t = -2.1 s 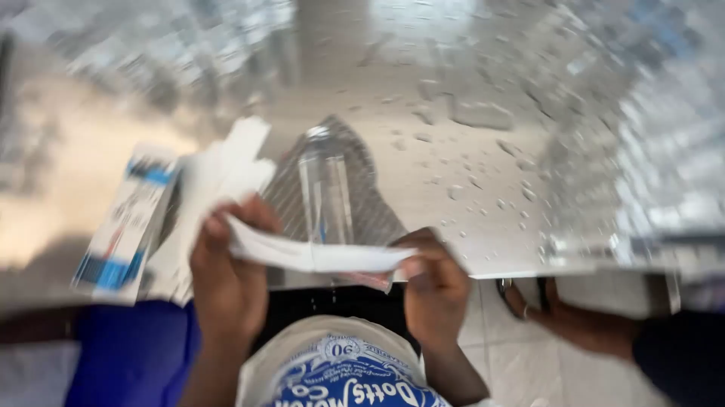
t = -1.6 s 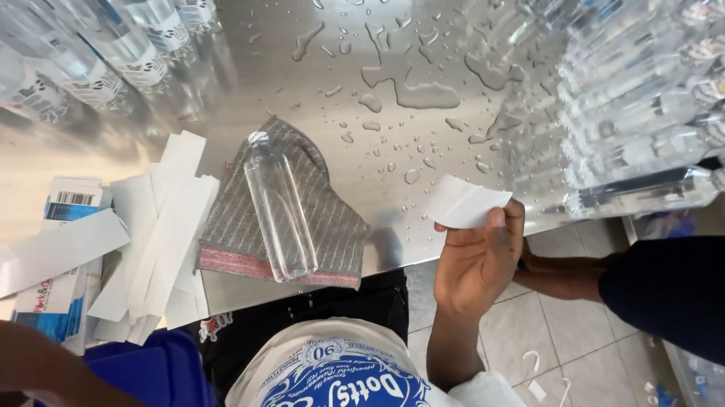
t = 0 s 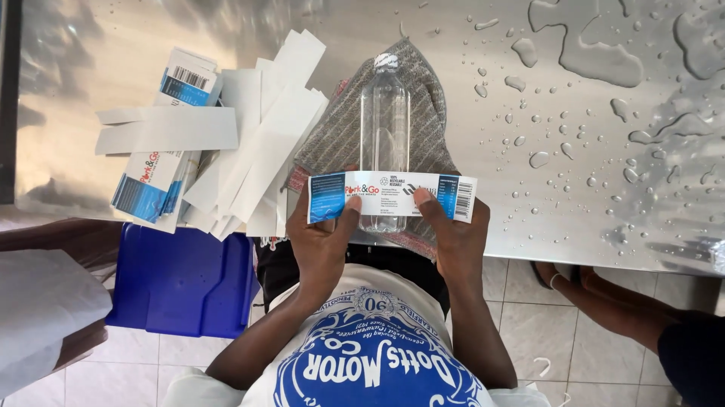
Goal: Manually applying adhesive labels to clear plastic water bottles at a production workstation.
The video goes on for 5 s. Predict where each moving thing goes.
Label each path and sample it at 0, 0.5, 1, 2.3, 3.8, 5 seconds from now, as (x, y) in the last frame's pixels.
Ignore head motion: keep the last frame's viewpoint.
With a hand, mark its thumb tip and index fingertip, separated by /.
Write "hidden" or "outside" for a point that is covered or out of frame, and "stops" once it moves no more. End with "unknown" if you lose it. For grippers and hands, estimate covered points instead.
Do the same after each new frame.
clear plastic water bottle: (384, 145) (384, 145) (388, 144) (375, 188) (360, 206) (463, 197)
blue and white bottle label: (391, 194) (392, 196) (393, 191) (433, 217) (408, 237) (407, 173)
left hand: (360, 201)/(347, 179) (361, 203)/(350, 185) (372, 200)/(358, 164) (364, 165)/(361, 125) (394, 205)/(355, 131) (410, 191)/(398, 150)
right hand: (421, 193)/(424, 186) (417, 194)/(423, 187) (380, 212)/(409, 195) (423, 256)/(455, 196) (380, 255)/(432, 171) (412, 221)/(427, 143)

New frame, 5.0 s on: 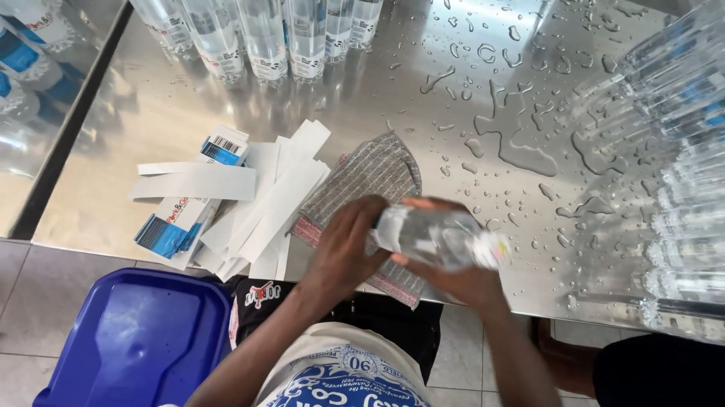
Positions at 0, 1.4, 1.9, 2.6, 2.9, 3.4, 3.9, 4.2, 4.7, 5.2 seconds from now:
clear plastic water bottle: (436, 236) (345, 59) stops
clear plastic water bottle: hidden hidden (519, 166) (376, 212) (380, 206) (383, 194) (377, 203) stops
blue and white bottle label: (391, 228) (341, 73) stops
blue and white bottle label: (187, 206) (187, 206) (187, 206) (187, 206) (187, 206) (187, 206) (187, 206) (187, 206) (187, 206) (203, 189)
white backing paper strip: (195, 183) (195, 183) (195, 183) (195, 183) (195, 183) (195, 183) (195, 183) (231, 203) (287, 231) (287, 231)
gray striped cloth: (362, 192) (362, 192) (362, 192) (384, 216) (388, 197) (387, 176) (389, 192) stops
left hand: (393, 244)/(386, 208) (345, 235)/(345, 227) (348, 222)/(337, 199) (345, 220)/(335, 211) (378, 244)/(380, 228) (376, 259)/(372, 217) (224, 210)/(215, 182) (236, 207)/(243, 187) (273, 198)/(242, 165) (210, 182)/(207, 174)
right hand: (398, 261)/(409, 201) (663, 56)/outside (546, 149)/(603, 78) (407, 208)/(424, 182) (414, 254)/(418, 231) (380, 234)/(388, 212) (487, 261)/(489, 259) (473, 249)/(476, 245) (470, 251)/(474, 246) (405, 268)/(407, 261)

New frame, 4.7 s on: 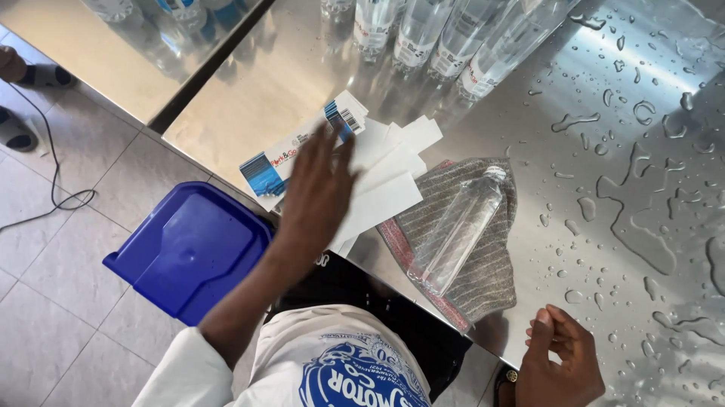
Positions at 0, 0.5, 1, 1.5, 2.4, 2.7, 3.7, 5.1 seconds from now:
blue and white bottle label: (297, 147) (318, 149) (492, 305) (521, 302) (522, 315) (522, 310) (523, 331) (558, 350)
white backing paper strip: hidden hidden (464, 297) (488, 296) (487, 310) (488, 306) (488, 325) (518, 335)
left hand: (365, 178)/(351, 137) (323, 144)/(322, 136) (455, 266)/(461, 239) (477, 277)/(483, 264) (490, 284)/(492, 266) (497, 297)/(503, 287) (498, 299)/(507, 282) (513, 343)/(538, 333)
right hand: (544, 311)/(550, 308) (471, 300)/(475, 293) (486, 279)/(505, 254) (476, 285)/(512, 268) (518, 299)/(547, 287) (501, 300)/(514, 288) (526, 328)/(526, 319) (513, 353)/(503, 345)

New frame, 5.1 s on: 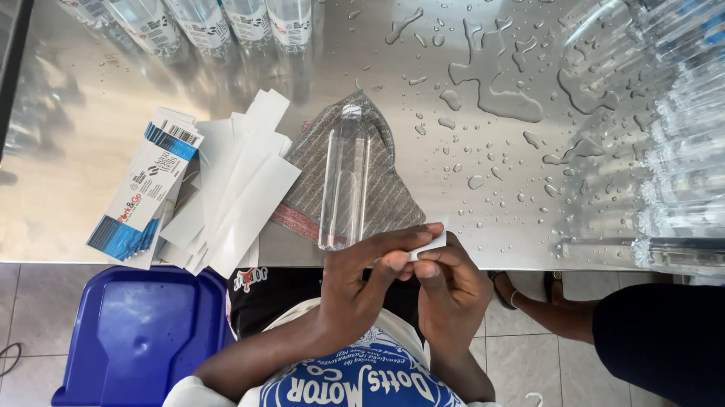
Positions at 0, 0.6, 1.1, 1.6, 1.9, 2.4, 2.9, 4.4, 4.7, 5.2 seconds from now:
blue and white bottle label: (426, 243) (409, 232) (437, 183) (531, 207) (490, 195) (332, 162) (327, 178) (358, 215) stops
white backing paper strip: (426, 243) (403, 232) (261, 150) (215, 186) (242, 200) stops
left hand: (402, 256)/(425, 235) (393, 214)/(406, 214) (175, 147)/(194, 126) (148, 130)/(168, 139) (248, 143)/(228, 104) (309, 175)/(304, 164) (294, 172)/(291, 156) (337, 208)/(327, 190) stops
right hand: (422, 262)/(416, 259) (418, 246)/(416, 239) (507, 226)/(516, 218) (561, 237)/(569, 203) (538, 224)/(545, 203) (419, 218)/(418, 180) (402, 180)/(407, 174) (388, 214)/(398, 216) stops

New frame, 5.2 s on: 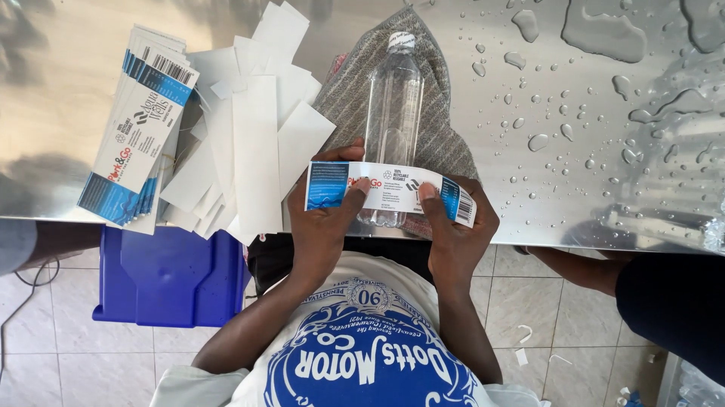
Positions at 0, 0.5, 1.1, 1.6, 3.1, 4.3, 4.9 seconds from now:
clear plastic water bottle: (392, 130) (392, 129) (427, 122) (333, 145) (376, 290) (410, 330) (405, 314)
blue and white bottle label: (392, 189) (385, 188) (416, 204) (406, 162) (415, 274) (396, 205) (380, 201)
left hand: (367, 181)/(359, 157) (367, 183)/(351, 151) (366, 206)/(344, 164) (343, 127)/(307, 66) (393, 323)/(419, 222) (395, 227)/(394, 231) (403, 216)/(398, 229)
right hand: (427, 186)/(435, 191) (416, 183)/(425, 189) (413, 255)/(482, 197) (428, 214)/(484, 181) (413, 305)/(461, 216) (397, 298)/(412, 312) (411, 290)/(417, 292)

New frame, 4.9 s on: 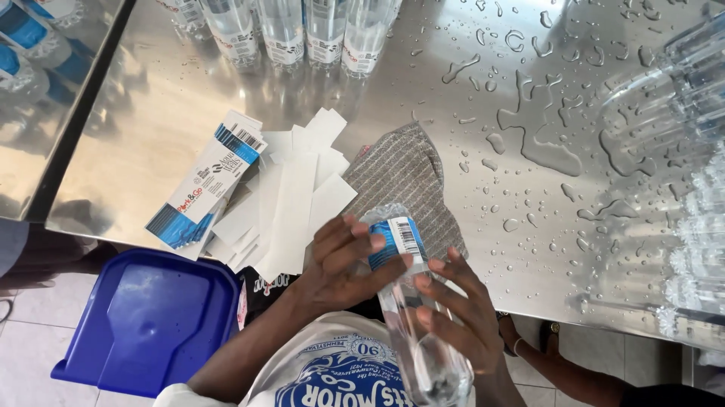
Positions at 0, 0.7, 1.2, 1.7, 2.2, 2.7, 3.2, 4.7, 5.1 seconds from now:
clear plastic water bottle: (417, 308) (402, 50) stops
clear plastic water bottle: hidden hidden hidden (679, 114) (492, 185) (411, 198) (412, 202) (415, 196) (408, 204)
blue and white bottle label: (392, 243) (399, 46) stops
gray striped cloth: (402, 187) (402, 187) (402, 187) (402, 187) (402, 187) (402, 187) (402, 187) (418, 196) (398, 219)
left hand: (411, 253)/(410, 255) (386, 251)/(374, 229) (383, 247)/(372, 230) (384, 239)/(381, 227) (358, 207)/(342, 182) (319, 190)/(318, 167) (358, 201)/(339, 201) (394, 211)/(412, 176) (271, 212)/(282, 190)
right hand: (414, 314)/(422, 304) (395, 28)/outside outside (715, 79)/outside (515, 164)/(549, 98) (420, 162)/(418, 124) (458, 236)/(468, 222) (440, 258)/(439, 251) (503, 263)/(505, 263)

